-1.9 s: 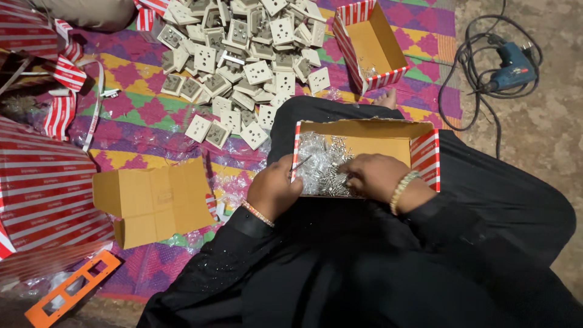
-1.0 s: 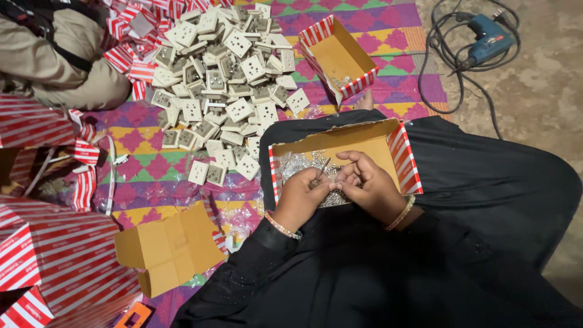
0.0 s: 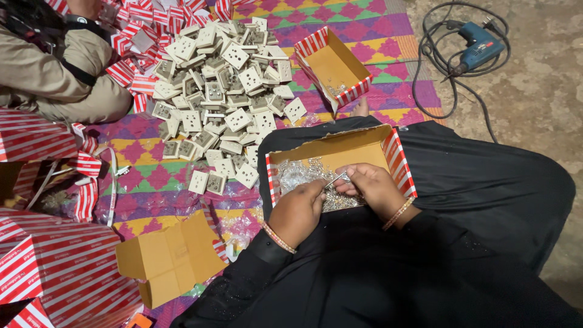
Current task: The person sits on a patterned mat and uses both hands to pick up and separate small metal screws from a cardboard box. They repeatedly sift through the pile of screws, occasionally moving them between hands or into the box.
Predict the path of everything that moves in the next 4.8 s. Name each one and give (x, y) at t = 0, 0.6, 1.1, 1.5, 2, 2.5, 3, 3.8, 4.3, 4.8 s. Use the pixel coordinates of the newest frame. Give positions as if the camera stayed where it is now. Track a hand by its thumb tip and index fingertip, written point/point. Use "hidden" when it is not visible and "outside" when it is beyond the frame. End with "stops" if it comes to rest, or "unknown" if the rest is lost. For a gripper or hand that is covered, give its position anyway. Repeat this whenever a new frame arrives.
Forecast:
thin metal blade: (334, 180) (342, 172) (335, 171) (329, 170) (310, 160) (326, 166) (328, 168) (328, 172) (275, 161) hidden
left hand: (323, 194)/(325, 183) (331, 190)/(326, 183) (332, 192)/(328, 178) (325, 185)/(319, 187) (304, 173)/(300, 171) (324, 180)/(318, 177) (329, 180)/(325, 176) (324, 181)/(321, 181) (268, 177)/(258, 177) (308, 182)/(312, 176)
right hand: (350, 171)/(338, 172) (336, 178)/(334, 173) (337, 194)/(341, 193) (337, 185)/(337, 190) (338, 189)/(344, 192) (344, 182)/(345, 180) (342, 181)/(342, 179) (342, 183)/(341, 177) (344, 184)/(343, 178) (340, 190)/(343, 189)

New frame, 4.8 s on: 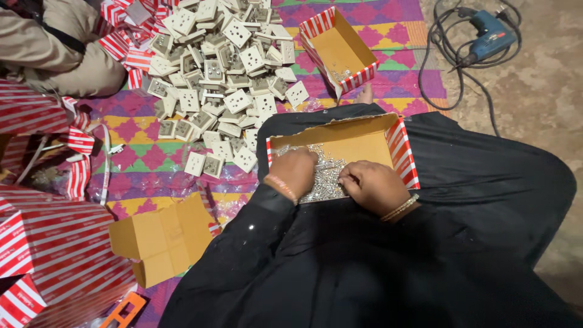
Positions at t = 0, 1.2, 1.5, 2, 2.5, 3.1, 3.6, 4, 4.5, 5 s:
thin metal blade: hidden (337, 167) (338, 164) hidden hidden (332, 155) (314, 143) (335, 152) stops
small clear screw packet: hidden (336, 174) (349, 164) (337, 183) (344, 175) (338, 166) stops
left hand: (308, 171)/(313, 165) (336, 173)/(330, 161) (331, 176)/(331, 163) (324, 182)/(328, 175) (315, 166)/(309, 163) (329, 167)/(325, 165) (310, 153)/(305, 153) (331, 168)/(325, 163) stops
right hand: (342, 181)/(345, 180) (341, 174)/(336, 173) (355, 156)/(347, 158) (342, 171)/(334, 164) (332, 176)/(336, 180) (335, 174)/(334, 174) (339, 175)/(346, 179) (343, 171)/(347, 169) (344, 166)/(344, 164) (340, 173)/(340, 157)

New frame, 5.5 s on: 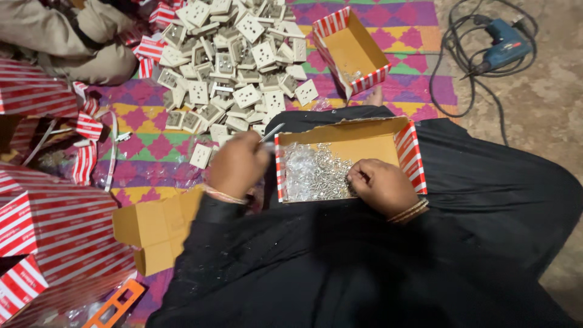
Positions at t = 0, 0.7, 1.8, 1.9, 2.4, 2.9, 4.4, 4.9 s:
thin metal blade: (272, 133) hidden (341, 164) (340, 163) (336, 160) hidden (339, 155) (346, 169)
small clear screw packet: hidden hidden (342, 174) (344, 171) (351, 159) (343, 160) (354, 163) (347, 183)
left hand: (265, 150)/(259, 146) (309, 171)/(310, 168) (337, 173)/(332, 168) (333, 170)/(328, 159) (327, 172)/(325, 171) (332, 173)/(330, 167) (329, 173)/(325, 168) (334, 180)/(331, 175)
right hand: (351, 176)/(354, 177) (346, 180)/(349, 180) (351, 173)/(346, 170) (354, 166)/(349, 166) (358, 152)/(351, 156) (349, 155)/(350, 153) (355, 172)/(353, 173) (352, 193)/(354, 191)

